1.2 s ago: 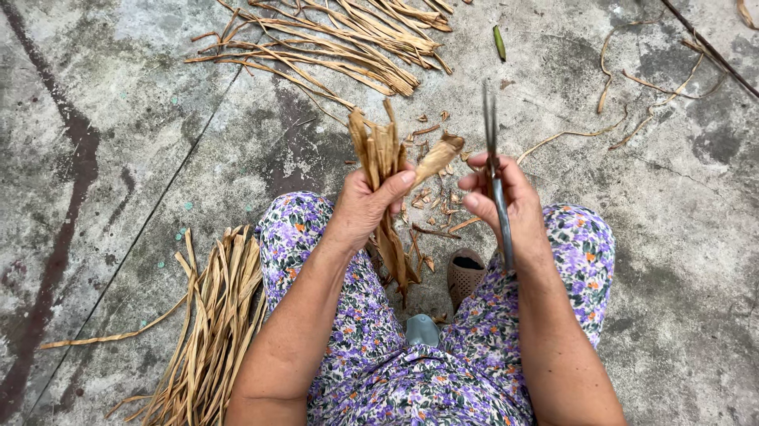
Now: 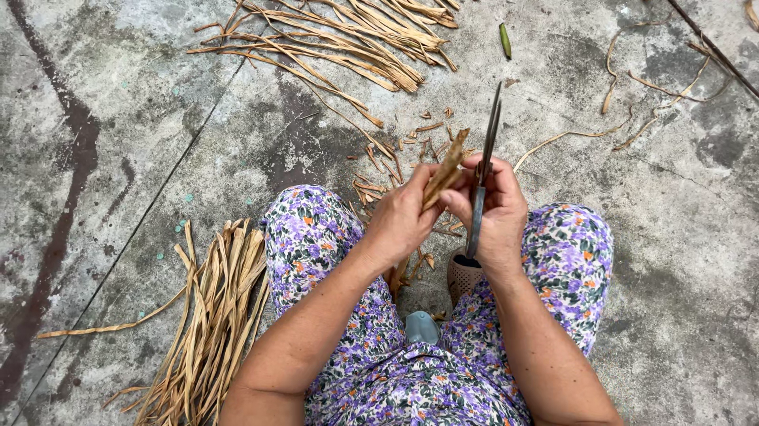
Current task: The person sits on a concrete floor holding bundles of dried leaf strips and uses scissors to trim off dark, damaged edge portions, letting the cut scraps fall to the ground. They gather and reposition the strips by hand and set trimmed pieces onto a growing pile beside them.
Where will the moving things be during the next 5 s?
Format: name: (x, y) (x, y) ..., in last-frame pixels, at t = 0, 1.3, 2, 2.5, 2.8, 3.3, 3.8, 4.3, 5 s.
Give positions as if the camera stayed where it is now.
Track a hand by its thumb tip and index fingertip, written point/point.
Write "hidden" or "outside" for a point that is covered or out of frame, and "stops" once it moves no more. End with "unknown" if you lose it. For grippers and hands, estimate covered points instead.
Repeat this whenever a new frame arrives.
large metal scissors: (484, 173) (528, 161) (457, 182) (459, 185) (453, 183) (456, 186) (494, 164) (502, 166) (466, 136)
bundle of dried leaf strips: (436, 187) (425, 198) (416, 184) (422, 184) (415, 182) (416, 184) (414, 194) (428, 217) (423, 202)
left hand: (448, 199)/(440, 170) (446, 193)/(449, 179) (428, 174)/(431, 172) (437, 175)/(443, 174) (429, 175)/(436, 176) (428, 175)/(438, 183) (432, 185)/(437, 186) (444, 239)/(444, 220) (450, 212)/(456, 199)
right hand: (442, 194)/(466, 162) (478, 182)/(501, 155) (422, 211)/(459, 166) (429, 207)/(449, 173) (420, 216)/(450, 171) (429, 212)/(445, 182) (460, 192)/(480, 159) (480, 208)/(489, 152) (447, 175)/(444, 136)

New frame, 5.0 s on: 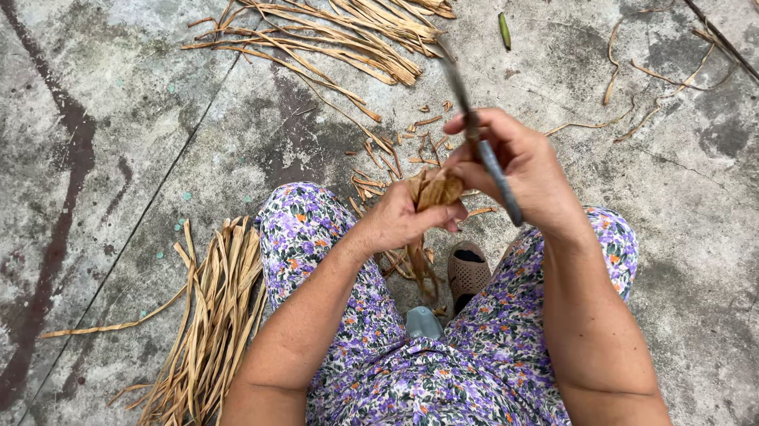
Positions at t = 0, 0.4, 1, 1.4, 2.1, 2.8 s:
large metal scissors: (473, 130) (420, 151) (614, 45) (591, 21) (388, 189) (415, 175)
bundle of dried leaf strips: (429, 199) (378, 138) (476, 147) (372, 118) (319, 90) (303, 96)
left hand: (457, 208)/(462, 194) (385, 108)/(399, 111) (472, 217)/(473, 216) (355, 87)/(376, 100) (244, 82)/(259, 73) (230, 90)/(242, 80)
right hand: (454, 170)/(451, 130) (396, 199)/(410, 147) (571, 5)/(573, 16) (557, 34)/(563, 22) (373, 216)/(388, 184) (394, 193)/(399, 185)

